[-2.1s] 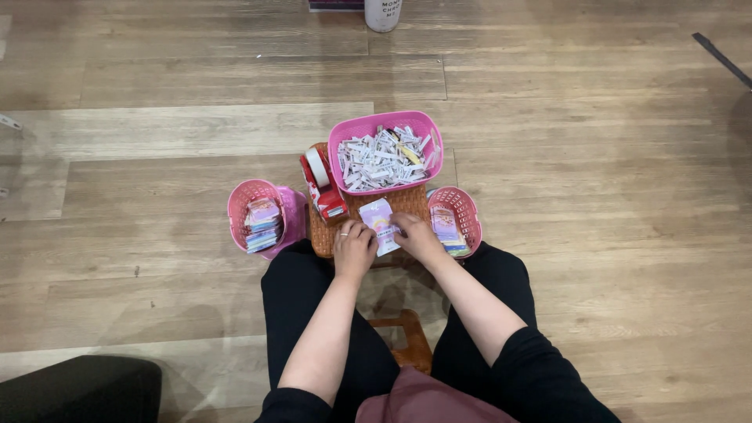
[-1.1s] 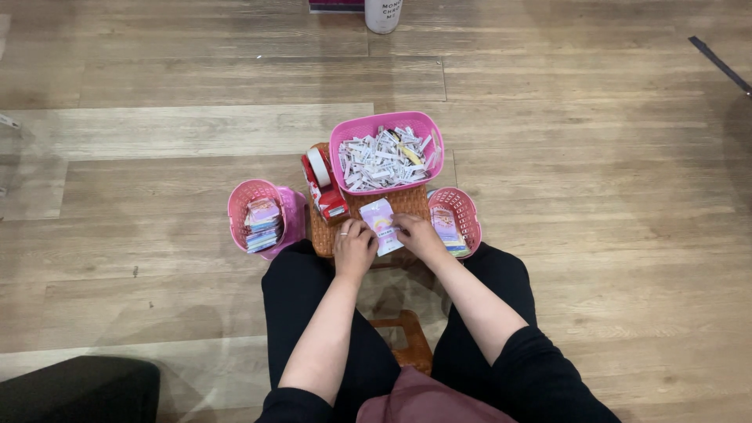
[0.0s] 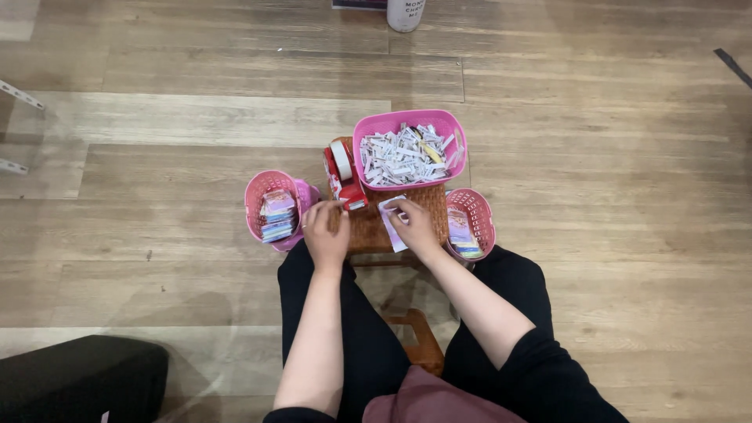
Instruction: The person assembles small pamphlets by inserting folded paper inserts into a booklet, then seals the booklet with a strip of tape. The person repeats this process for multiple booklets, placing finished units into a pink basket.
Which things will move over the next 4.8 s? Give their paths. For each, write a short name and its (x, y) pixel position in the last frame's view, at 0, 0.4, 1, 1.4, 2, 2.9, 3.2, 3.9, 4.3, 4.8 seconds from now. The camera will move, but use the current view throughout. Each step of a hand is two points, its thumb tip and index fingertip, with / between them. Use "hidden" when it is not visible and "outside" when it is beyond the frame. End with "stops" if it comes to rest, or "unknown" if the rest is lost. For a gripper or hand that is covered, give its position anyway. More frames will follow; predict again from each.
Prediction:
small white paper slip: (391, 208) (357, 205) (355, 207) (355, 207) (356, 209) stops
right hand: (389, 213)/(385, 206) (360, 202)/(359, 193) (357, 201)/(357, 199) (363, 197)/(360, 198) (364, 208)/(362, 209) (363, 211)/(361, 211) (353, 214)/(359, 210) stops

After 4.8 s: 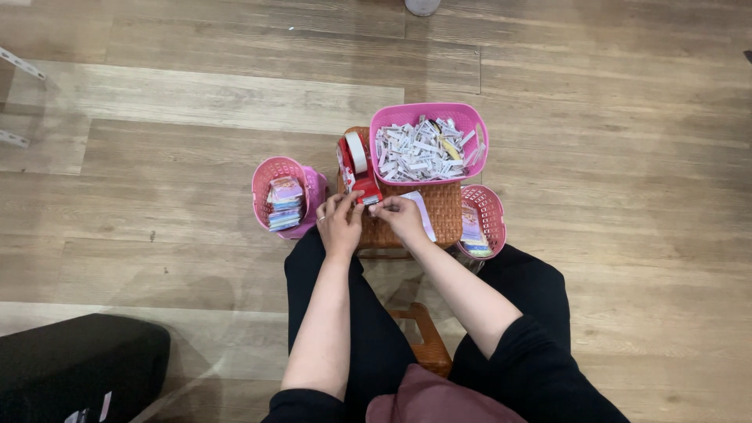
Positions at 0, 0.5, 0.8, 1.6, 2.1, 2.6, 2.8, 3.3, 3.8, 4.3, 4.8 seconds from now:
small white paper slip: (374, 208) (375, 208) (378, 210) (401, 215) (410, 220) (410, 220) (411, 220) (413, 224) stops
left hand: (361, 205)/(361, 194) (361, 205)/(361, 193) (363, 206)/(361, 194) (397, 215)/(392, 214) (404, 217)/(400, 220) (404, 216)/(403, 219) (407, 219)/(405, 220) (401, 226)/(401, 222) (402, 227)/(399, 224) stops
right hand: (370, 209)/(372, 206) (372, 210)/(375, 207) (374, 211)/(374, 207) (399, 216)/(397, 211) (423, 224)/(417, 195) (408, 218)/(410, 212) (412, 218)/(414, 215) (419, 226)/(419, 223) stops

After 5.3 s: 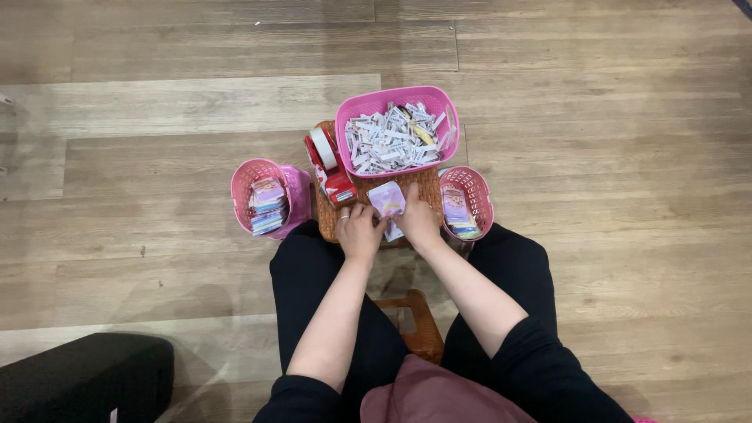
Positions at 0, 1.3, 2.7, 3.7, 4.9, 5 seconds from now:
purple illustrated booklet: (390, 210) (391, 210) (391, 210) (389, 209) (301, 200) (282, 197)
left hand: (384, 221)/(375, 219) (389, 222)/(389, 219) (387, 228)/(392, 220) (386, 237)/(379, 216) (284, 209)/(279, 203) (265, 205)/(262, 201)
right hand: (392, 217)/(410, 192) (399, 219)/(398, 212) (399, 217)/(399, 211) (398, 232)/(395, 216) (330, 224)/(328, 207) (304, 220)/(300, 208)

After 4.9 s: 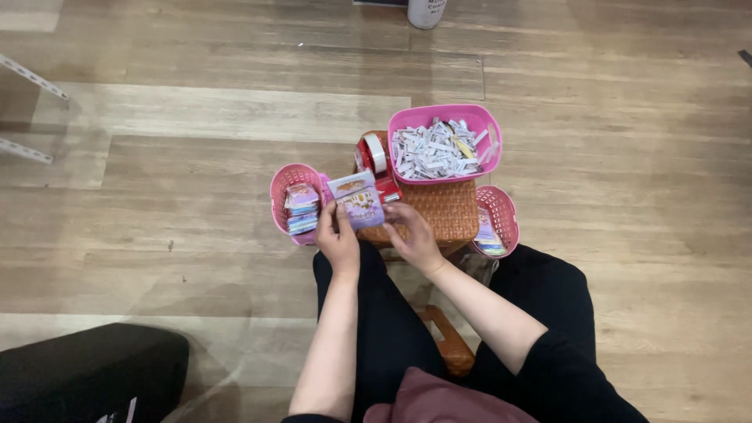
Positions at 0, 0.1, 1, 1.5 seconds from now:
purple illustrated booklet: (357, 200) (338, 196) (308, 204) (304, 212)
left hand: (340, 206)/(336, 201) (322, 203)/(319, 199) (307, 216)/(300, 216) (296, 216)/(290, 214)
right hand: (385, 223)/(387, 207) (362, 218)/(361, 205) (325, 210)/(320, 206) (312, 213)/(312, 208)

